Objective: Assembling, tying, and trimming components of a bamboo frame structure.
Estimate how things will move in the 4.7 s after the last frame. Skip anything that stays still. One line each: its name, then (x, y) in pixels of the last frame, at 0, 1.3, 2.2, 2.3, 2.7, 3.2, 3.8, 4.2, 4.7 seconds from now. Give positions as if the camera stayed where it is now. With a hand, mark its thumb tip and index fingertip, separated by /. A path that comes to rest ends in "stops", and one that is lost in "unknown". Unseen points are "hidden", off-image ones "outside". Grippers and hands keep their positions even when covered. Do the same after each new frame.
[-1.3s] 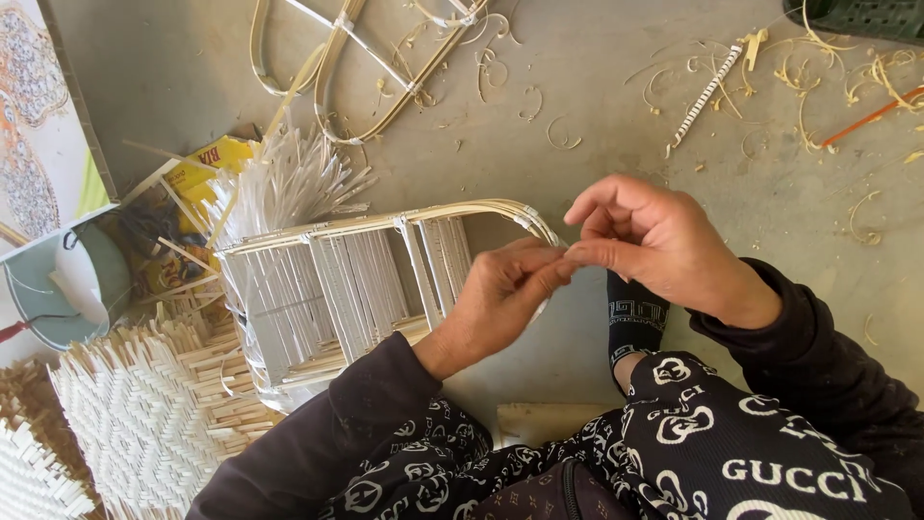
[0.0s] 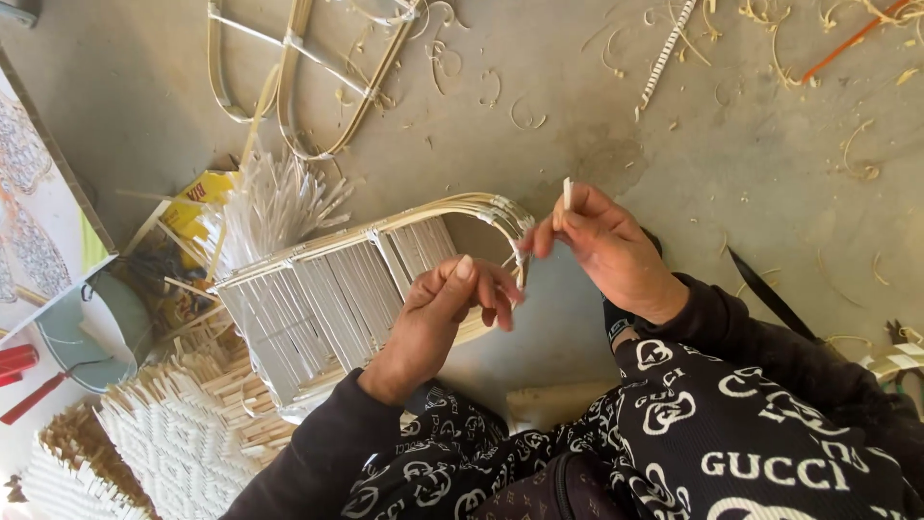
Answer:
white binding strip: (546, 234) (511, 229) (513, 232) (513, 231) (514, 232) (520, 236) (516, 231) (504, 269) (524, 249)
left hand: (466, 257)/(486, 306) (514, 259)/(496, 263) (514, 269)/(509, 270) (513, 269)/(508, 269) (510, 295)/(509, 277) (533, 311)/(525, 270) (531, 308)/(526, 272) (527, 300)/(497, 247) (524, 285)/(532, 274)
right hand: (566, 214)/(565, 231) (533, 230)/(532, 239) (531, 231)/(527, 241) (532, 232)/(528, 242) (532, 230)/(528, 241) (542, 231)/(534, 238) (538, 212)/(534, 219) (518, 302)/(522, 295) (549, 268)/(547, 276)

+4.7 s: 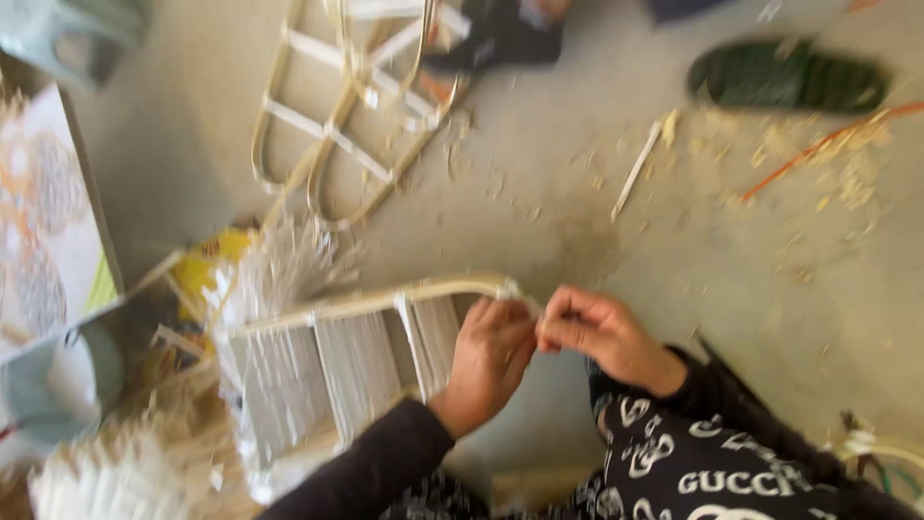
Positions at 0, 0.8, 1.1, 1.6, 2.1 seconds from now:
white binding strip: (533, 309) (547, 301) (550, 311) (554, 317) (546, 312)
left hand: (532, 340)/(539, 330) (530, 326)/(506, 356) (527, 333)/(502, 356) (535, 345)/(507, 365) (527, 333)/(506, 352)
right hand: (554, 325)/(552, 333) (580, 279)/(582, 287) (588, 288)/(594, 297) (584, 291)/(590, 300) (576, 282)/(580, 289)

